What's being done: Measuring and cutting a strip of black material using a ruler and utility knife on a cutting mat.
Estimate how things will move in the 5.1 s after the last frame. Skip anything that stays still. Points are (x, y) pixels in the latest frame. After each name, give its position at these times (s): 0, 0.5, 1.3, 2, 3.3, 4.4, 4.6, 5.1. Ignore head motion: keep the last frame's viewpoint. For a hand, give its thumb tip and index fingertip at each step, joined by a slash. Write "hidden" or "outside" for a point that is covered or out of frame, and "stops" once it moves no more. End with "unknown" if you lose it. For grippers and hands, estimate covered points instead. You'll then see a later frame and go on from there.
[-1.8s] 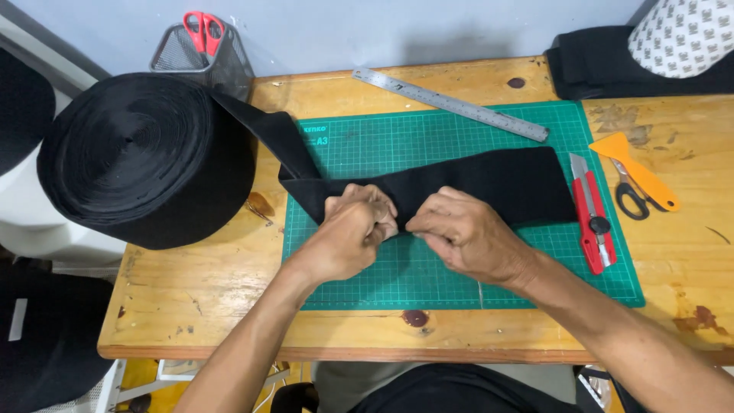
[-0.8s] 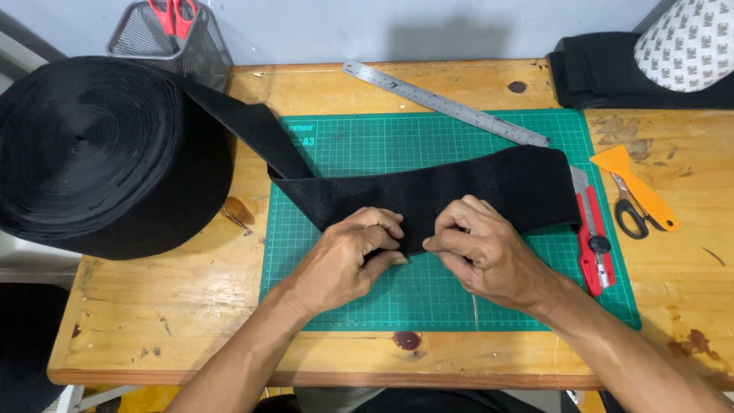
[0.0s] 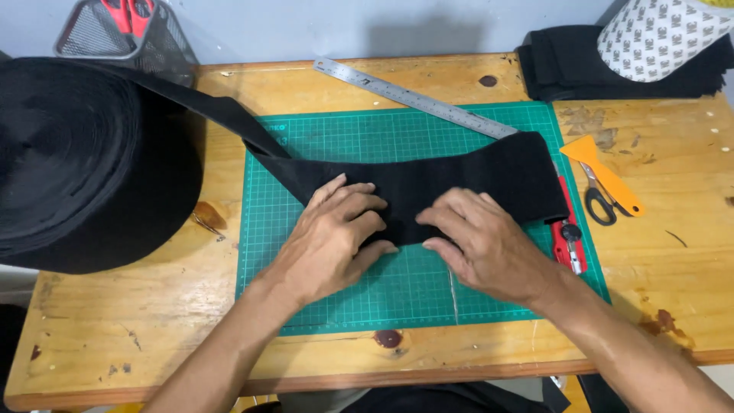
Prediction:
black fabric strip: (408, 195) (409, 198) (406, 202) (414, 200) (409, 225) (424, 232) (424, 231) (443, 227)
left hand: (389, 247)/(380, 230) (391, 239)/(383, 235) (389, 247)/(377, 235) (337, 221)/(344, 177) (366, 204)/(334, 212) (393, 192)/(399, 191) (393, 197)/(410, 196) (415, 240)/(409, 194)
right hand: (423, 242)/(425, 233) (426, 234)/(423, 231) (437, 214)/(439, 152) (468, 221)/(464, 220) (526, 263)/(476, 241) (445, 197)/(436, 193) (450, 193)/(437, 194) (481, 151)/(485, 126)

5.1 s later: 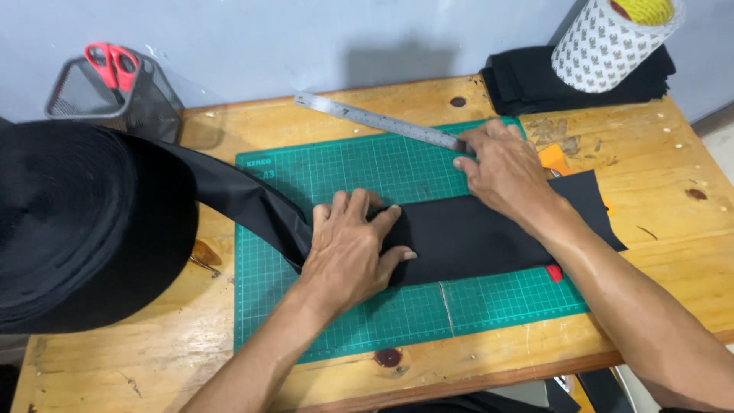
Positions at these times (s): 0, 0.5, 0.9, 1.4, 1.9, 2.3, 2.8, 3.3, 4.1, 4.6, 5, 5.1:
black fabric strip: (430, 239) (429, 235) (415, 255) (428, 264) (428, 264) (428, 264) (428, 264) (432, 235) (430, 231) (428, 228) (428, 224) (428, 220)
steel ruler: (390, 124) (397, 136) (397, 196) (398, 200) (443, 207) (439, 248) (433, 296) (424, 309) (423, 305) stops
left hand: (405, 254)/(395, 210) (407, 253)/(395, 210) (404, 255)/(390, 216) (419, 233)/(431, 219) (439, 203)/(443, 206) (665, 89)/(712, 54) (436, 206)/(418, 193) (407, 274)/(393, 210) (418, 286)/(409, 218) (418, 288)/(407, 228) (419, 288)/(401, 226) (419, 289)/(400, 226)
right hand: (459, 164)/(460, 141) (457, 166)/(444, 133) (459, 251)/(442, 234) (460, 246)/(444, 237) (477, 219)/(450, 222) (463, 237)/(454, 235) (467, 233)/(453, 213) (444, 238)/(448, 198) (443, 240)/(440, 193) (438, 246)/(434, 199) (428, 242)/(425, 191) (426, 238)/(422, 193)

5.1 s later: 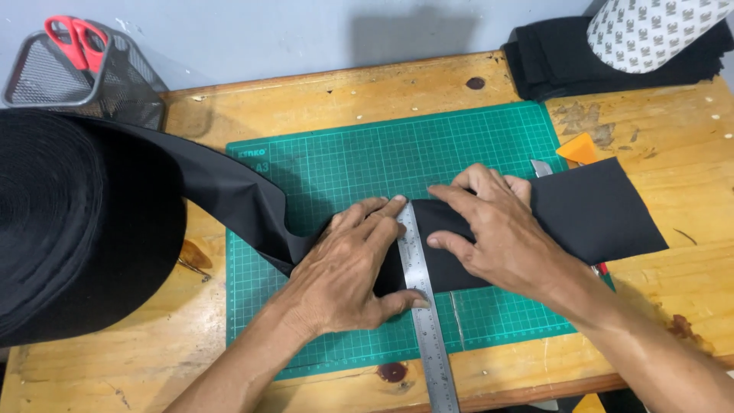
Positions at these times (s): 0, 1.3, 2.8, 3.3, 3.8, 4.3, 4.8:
black fabric strip: (434, 229) (430, 259) (430, 250) (428, 248) (432, 242) (435, 251) (434, 270)
right hand: (431, 242)/(428, 191) (405, 209)/(400, 206) (433, 201)/(422, 205) (425, 206)/(411, 194) (441, 209)/(433, 202) (439, 234)/(428, 209) (420, 250)/(415, 224)

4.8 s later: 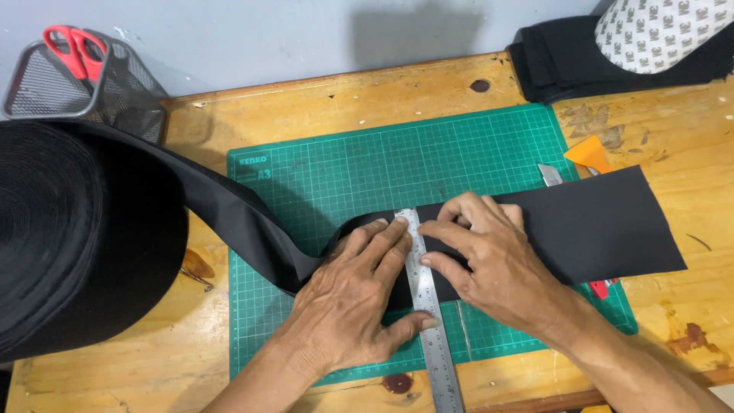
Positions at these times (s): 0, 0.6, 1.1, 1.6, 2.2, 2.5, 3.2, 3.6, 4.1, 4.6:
black fabric strip: (440, 282) (439, 278) (433, 248) (433, 248) (433, 248) (435, 247) (434, 249) (435, 254) stops
steel ruler: (430, 324) (425, 310) (422, 295) (421, 296) (421, 296) (421, 295) (422, 299) (422, 303) (423, 301) (425, 308)
left hand: (435, 323)/(410, 234) (433, 319)/(408, 231) (429, 311)/(410, 231) (430, 311)/(410, 225) (428, 313)/(408, 227) (428, 315)/(408, 227) (426, 315)/(410, 221) (429, 318)/(407, 227) (430, 317)/(407, 224) (418, 289)/(404, 238)
right hand: (425, 259)/(420, 232) (424, 259)/(410, 221) (424, 263)/(412, 224) (424, 263)/(410, 222) (422, 264)/(411, 223) (421, 263)/(411, 223) (422, 262)/(409, 221) (441, 218)/(429, 197) (435, 205)/(433, 214) (434, 202)/(429, 216)

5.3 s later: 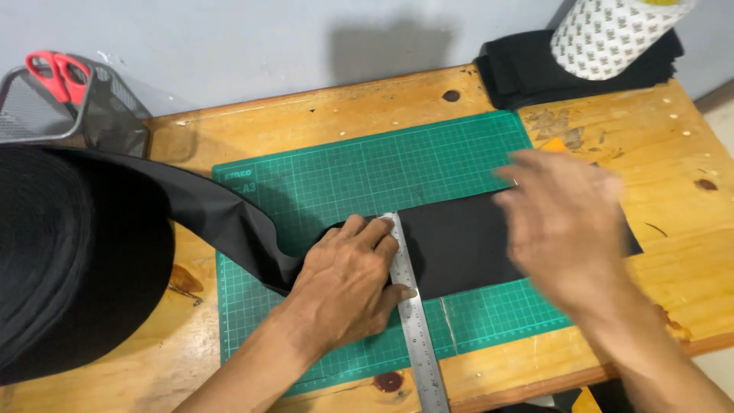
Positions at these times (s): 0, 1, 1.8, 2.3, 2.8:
black fabric strip: (430, 250) (428, 250) (418, 252) stops
red utility knife: hidden (673, 233) (434, 262) (428, 259) (426, 258)
right hand: (510, 197)/(501, 178) (671, 270)/(666, 254) (430, 300)/(435, 230) (425, 296)/(426, 229) (425, 298)/(425, 231)

